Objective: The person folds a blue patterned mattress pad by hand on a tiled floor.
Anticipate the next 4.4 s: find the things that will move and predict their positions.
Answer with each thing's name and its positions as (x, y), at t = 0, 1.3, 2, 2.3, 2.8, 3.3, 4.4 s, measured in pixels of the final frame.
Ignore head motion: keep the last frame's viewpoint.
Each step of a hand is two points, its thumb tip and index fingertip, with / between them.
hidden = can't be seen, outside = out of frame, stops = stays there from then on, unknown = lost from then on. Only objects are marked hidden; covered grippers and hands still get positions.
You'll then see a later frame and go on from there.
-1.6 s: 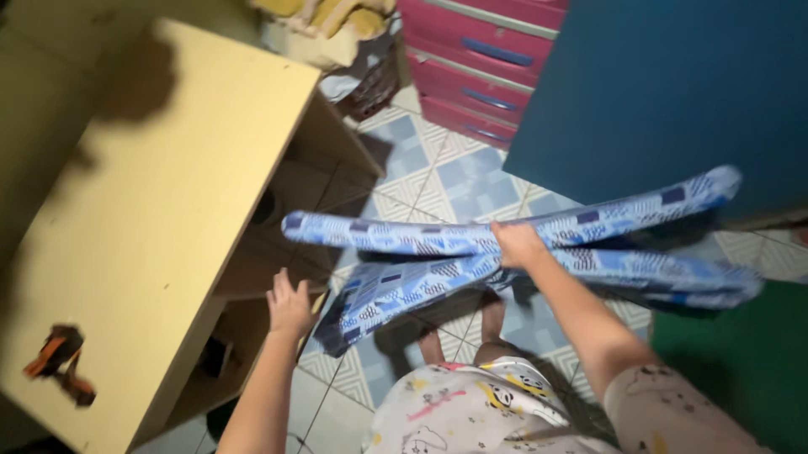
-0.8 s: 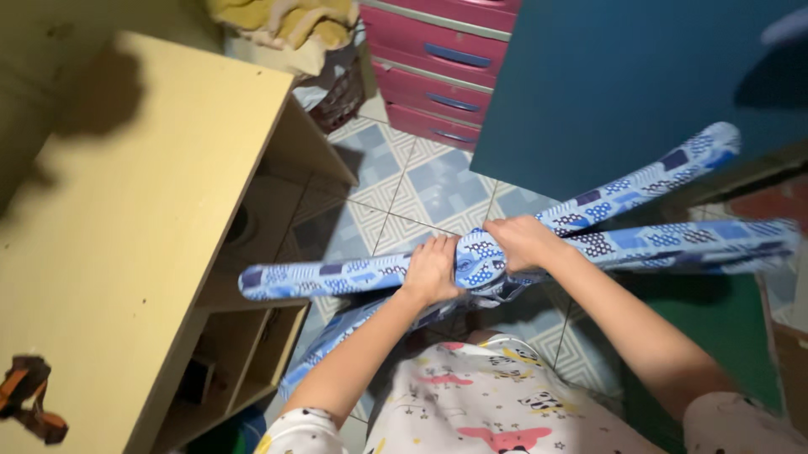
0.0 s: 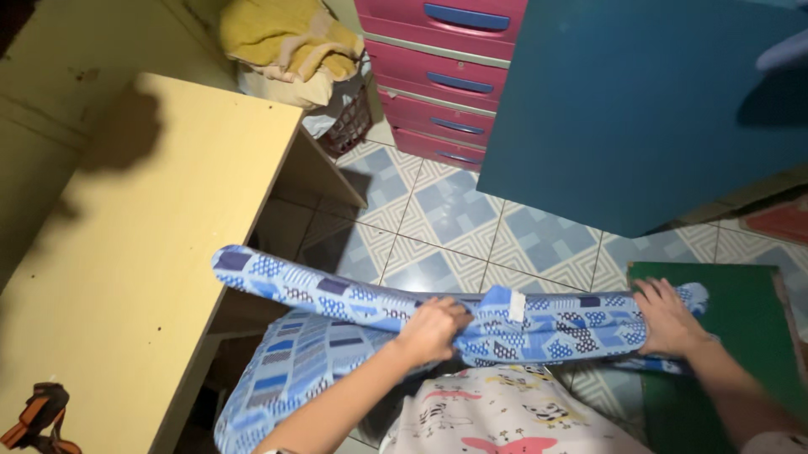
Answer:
blue patterned folding mattress pad: (467, 330) (578, 234) (488, 219) (437, 204) (421, 200) (423, 201) (419, 194)
left hand: (451, 349)/(468, 322) (605, 272)/(627, 186) (429, 226)/(436, 166) (374, 241)/(370, 180) (367, 234)/(358, 188) (362, 220)/(348, 177) (346, 206)/(342, 158)
right hand: (636, 351)/(631, 290) (430, 248)/(430, 238) (531, 230)/(548, 205) (458, 168)/(475, 141) (415, 313)/(421, 265) (457, 261)/(464, 260) (509, 204)/(512, 193)

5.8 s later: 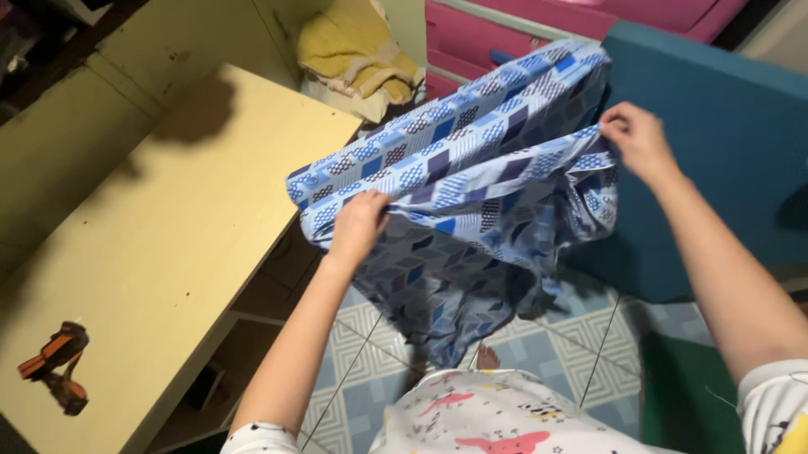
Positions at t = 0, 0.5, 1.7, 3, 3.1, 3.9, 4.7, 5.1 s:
blue patterned folding mattress pad: (461, 195) (442, 183) (439, 178) (476, 262) (471, 268) (509, 311) (530, 339) (528, 313)
left hand: (388, 215)/(389, 201) (351, 180)/(349, 173) (323, 178)/(313, 178) (530, 406)/(480, 324) (563, 404)/(483, 324) (569, 425)/(550, 340) (503, 378)/(505, 373) (524, 333)/(536, 309)
right hand: (607, 128)/(609, 129) (558, 164)/(532, 104) (543, 133)/(533, 75) (531, 231)/(567, 223) (521, 241)/(556, 228) (613, 285)/(615, 309) (694, 379)/(665, 403) (685, 347)/(656, 371)

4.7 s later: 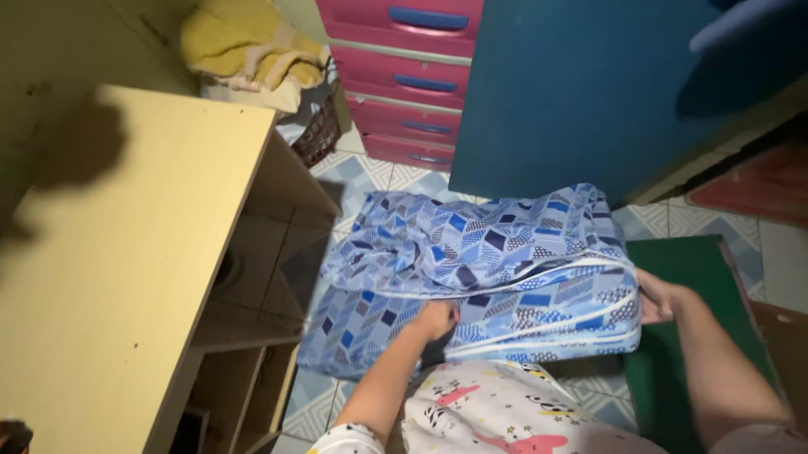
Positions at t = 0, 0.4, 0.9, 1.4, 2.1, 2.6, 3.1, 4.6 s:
blue patterned folding mattress pad: (473, 277) (467, 255) (466, 226) (468, 212) (485, 204) (493, 202) (504, 208) (619, 196)
left hand: (459, 320)/(461, 316) (468, 274)/(473, 249) (504, 228)/(501, 224) (550, 243)/(552, 230) (536, 232)/(538, 232) (468, 216)/(490, 183) (466, 221)/(485, 197) (575, 268)/(545, 228)
right hand: (614, 267)/(598, 296) (602, 242)/(585, 272) (621, 210)/(598, 245) (633, 242)/(606, 258) (555, 239)/(551, 218) (588, 235)/(590, 225) (619, 194)/(618, 190) outside

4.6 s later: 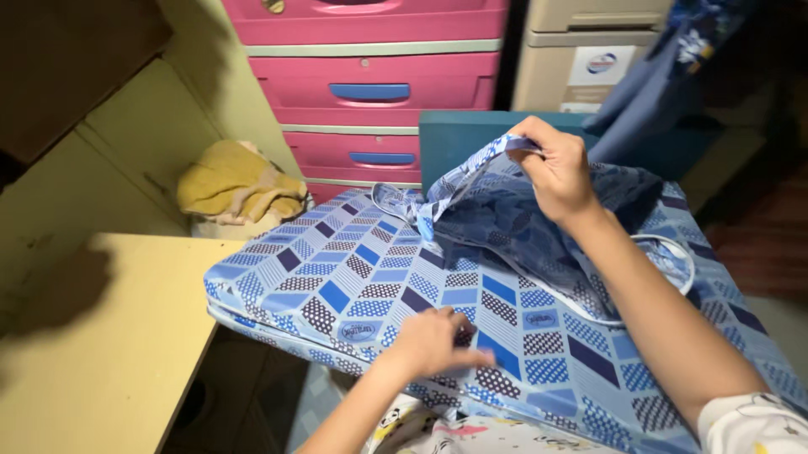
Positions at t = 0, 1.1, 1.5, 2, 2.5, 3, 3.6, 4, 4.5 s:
blue patterned folding mattress pad: (492, 303) (489, 316) (486, 337) (462, 321) (459, 306) (469, 295) (438, 274) (424, 271) (413, 249)
left hand: (483, 369)/(460, 333) (351, 230)/(349, 226) (303, 274)/(298, 277) (239, 329)/(227, 334) (235, 275)/(227, 278) (307, 275)/(302, 265) (367, 74)/(362, 65) (388, 94)/(384, 79) (412, 125)/(412, 100)
right hand: (520, 153)/(515, 146) (563, 246)/(550, 229) (597, 328)/(589, 310) (611, 316)/(606, 298) (617, 281)/(633, 257) (727, 284)/(745, 271) (527, 271)/(535, 244) (468, 240)/(484, 230) (420, 371)/(414, 372)

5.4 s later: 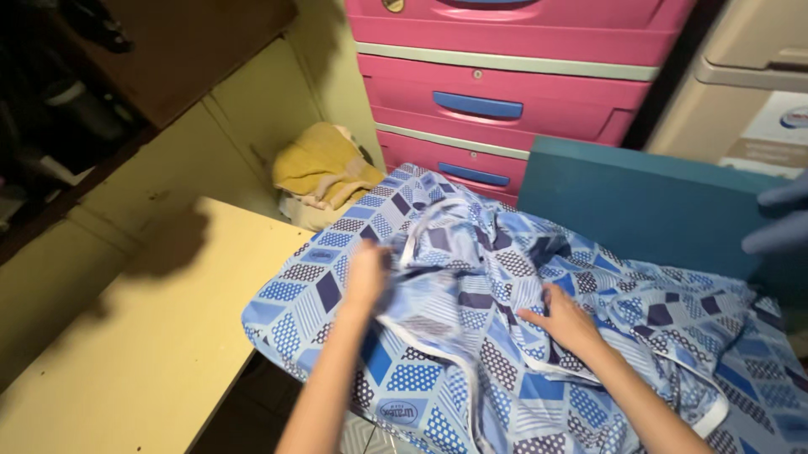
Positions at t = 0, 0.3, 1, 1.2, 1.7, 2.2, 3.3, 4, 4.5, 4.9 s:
blue patterned folding mattress pad: (505, 322) (490, 316) (529, 337) (530, 335) (533, 336) (528, 337) (543, 353) (544, 346) (539, 338) (549, 348)
left hand: (387, 259)/(388, 254) (224, 298)/(220, 301) (374, 267)/(369, 259) (337, 272)/(329, 264) (389, 281)/(389, 268) (351, 276)/(353, 261) (403, 282)/(395, 261) (319, 309)/(323, 302) (341, 310)/(345, 285) (463, 387)/(456, 358)
right hand: (519, 313)/(544, 288) (580, 273)/(586, 260) (587, 387)/(581, 357) (764, 393)/(762, 389) (606, 341)/(619, 329) (696, 408)/(719, 434) outside unknown

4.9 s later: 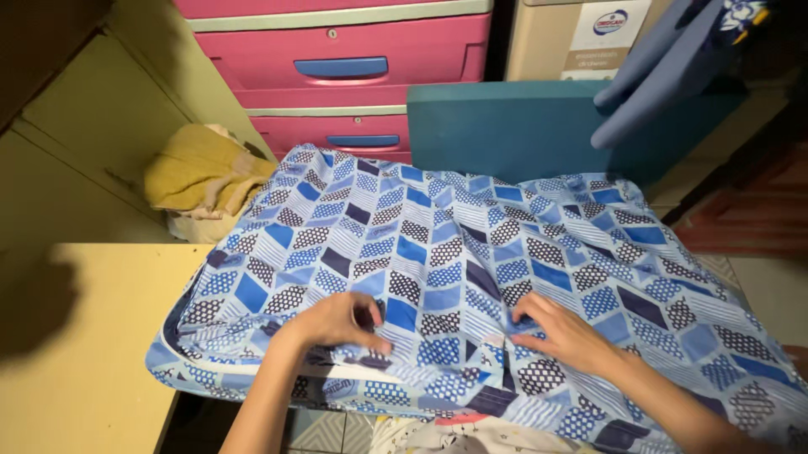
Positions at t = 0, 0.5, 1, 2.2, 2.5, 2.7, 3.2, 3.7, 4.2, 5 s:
blue patterned folding mattress pad: (461, 290) (453, 296) (445, 286) (441, 293) (463, 288) (464, 286) (460, 296) (459, 295) (457, 296) (419, 305)
left hand: (385, 352)/(375, 327) (369, 404)/(373, 396) (394, 310)/(391, 293) (371, 220)/(367, 202) (377, 259)/(360, 235) (372, 262)/(355, 239) (292, 252)/(272, 242) (228, 304)/(189, 326) (221, 345)/(223, 362) outside
right hand: (510, 343)/(514, 319) (528, 422)/(539, 417) (515, 304)/(511, 306) (520, 236)/(508, 248) (521, 260)/(509, 253) (523, 294)/(512, 280) (586, 252)/(597, 240) (668, 284)/(687, 295) (671, 315)/(684, 323) (651, 291)/(660, 292)

